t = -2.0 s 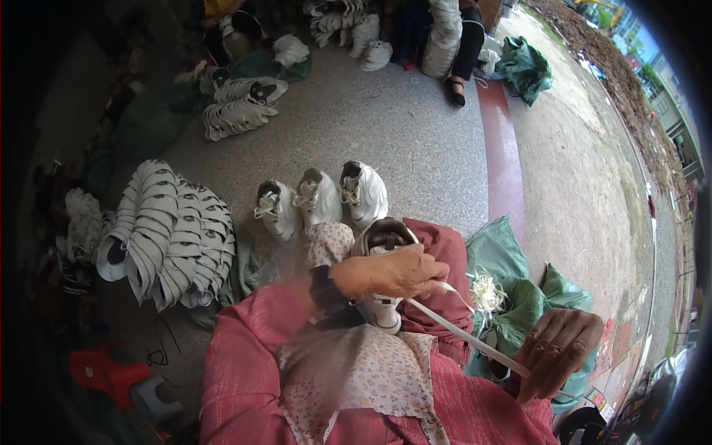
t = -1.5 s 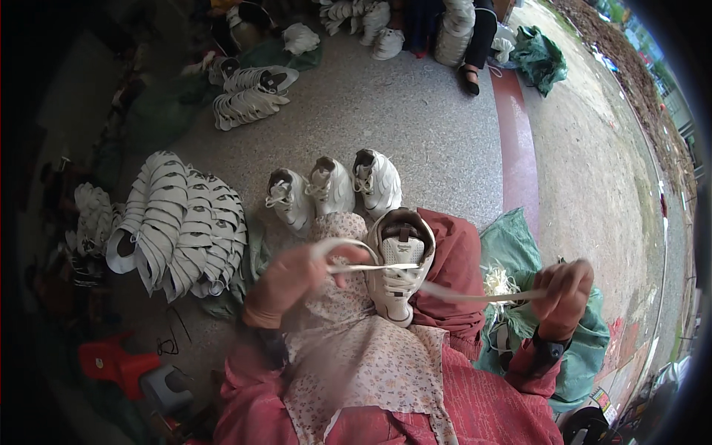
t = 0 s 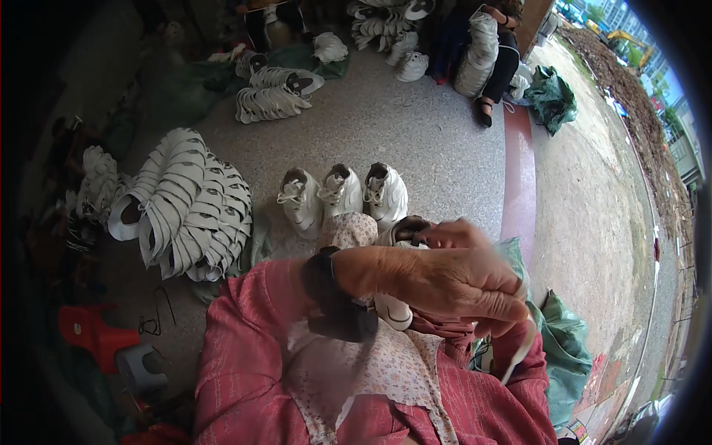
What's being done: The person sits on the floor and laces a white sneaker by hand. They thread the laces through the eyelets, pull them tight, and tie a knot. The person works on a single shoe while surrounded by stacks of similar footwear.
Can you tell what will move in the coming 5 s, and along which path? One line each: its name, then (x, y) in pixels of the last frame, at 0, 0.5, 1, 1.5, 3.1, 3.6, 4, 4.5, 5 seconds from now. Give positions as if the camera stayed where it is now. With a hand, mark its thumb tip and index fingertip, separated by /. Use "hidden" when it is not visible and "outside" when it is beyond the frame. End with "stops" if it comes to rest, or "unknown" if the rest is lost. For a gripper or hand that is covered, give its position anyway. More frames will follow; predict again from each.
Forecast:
white sneaker: (396, 278) (406, 268) stops
white shoelace: (518, 350) (419, 258) (404, 271) (415, 270) (389, 260) (407, 273) stops
left hand: (519, 316)/(492, 335) (271, 200)/(311, 206) (313, 244)/(313, 249) (424, 256)/(426, 251) (315, 170)/(316, 164) (397, 279)/(407, 252) (397, 274)/(400, 264) (402, 266)/(404, 262) (417, 260)/(422, 257)
right hand: (450, 233)/(437, 220) (528, 239)/(517, 238) (522, 276)/(513, 275) (442, 270)/(437, 272) (432, 255)/(430, 249) (423, 273)/(424, 265) (437, 268)/(435, 261) (431, 270)/(426, 263) (439, 270)/(440, 258)

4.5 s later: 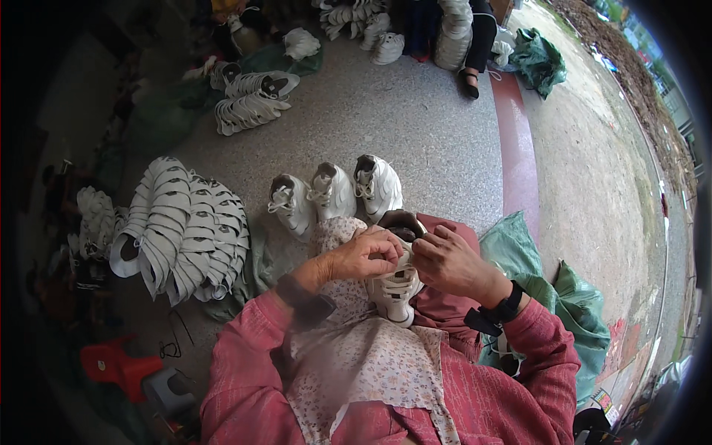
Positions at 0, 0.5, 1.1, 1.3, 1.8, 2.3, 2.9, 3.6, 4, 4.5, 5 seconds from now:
white shoelace: (398, 278) (403, 273) (401, 277) (401, 278) (405, 274) (406, 273) (407, 274) (405, 269) (397, 267) (393, 269) (394, 251)
left hand: (393, 269)/(395, 264) (409, 260)/(415, 256) (411, 264)/(416, 253) (415, 261)/(418, 250) (419, 258)/(413, 256) (419, 240)/(410, 240) (417, 257)/(422, 251) (418, 237)/(422, 236) (388, 245)/(382, 247) (377, 294)/(373, 265) (258, 197)/(279, 191)
right hand: (425, 270)/(419, 264) (434, 269)/(432, 257) (433, 269)/(422, 259) (434, 265)/(426, 256) (437, 267)/(441, 268) (438, 269)/(440, 264) (435, 264)/(442, 263) (436, 268)/(430, 244) (431, 266)/(427, 249) (435, 275)/(425, 256) (428, 255)/(428, 256)

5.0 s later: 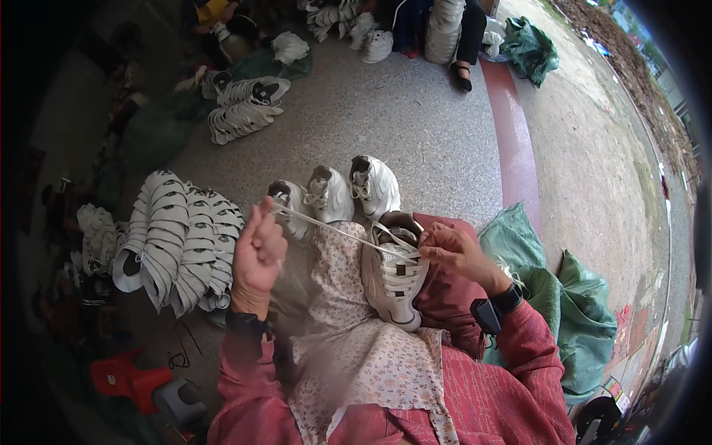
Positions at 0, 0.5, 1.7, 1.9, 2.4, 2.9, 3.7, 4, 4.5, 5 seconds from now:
white shoelace: (389, 254) (381, 261) (335, 254) (348, 255) (376, 253) (388, 269) (391, 275) (393, 275) (396, 277) (398, 261)
left hand: (251, 208)/(271, 201) (232, 225)/(241, 214) (184, 215)/(185, 167) (195, 199)/(193, 172) (350, 243)/(353, 236) (377, 261)/(372, 264) (376, 255)/(375, 240) (378, 268)/(376, 252) (381, 267)/(372, 256) (393, 275)/(388, 260)
right hand: (426, 255)/(426, 256) (427, 257)/(427, 261) (418, 270)/(408, 260) (409, 268)/(404, 263) (397, 260)/(395, 254) (393, 269)/(395, 264) (397, 263)/(389, 254) (395, 254)/(390, 249) (391, 254)/(383, 252) (430, 196)/(420, 217)

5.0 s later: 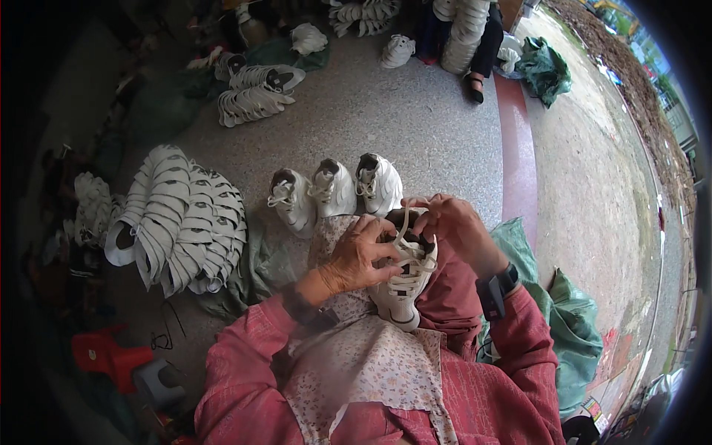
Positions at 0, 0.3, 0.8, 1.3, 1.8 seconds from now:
left hand: (398, 273)/(394, 257) (396, 270)/(392, 262) (384, 272)/(380, 269) (381, 279)/(375, 271) (400, 235)/(396, 231)
right hand: (444, 199)/(433, 217) (450, 194)/(447, 204) (503, 191)/(503, 193) (419, 249)/(423, 246) (450, 228)/(443, 222)

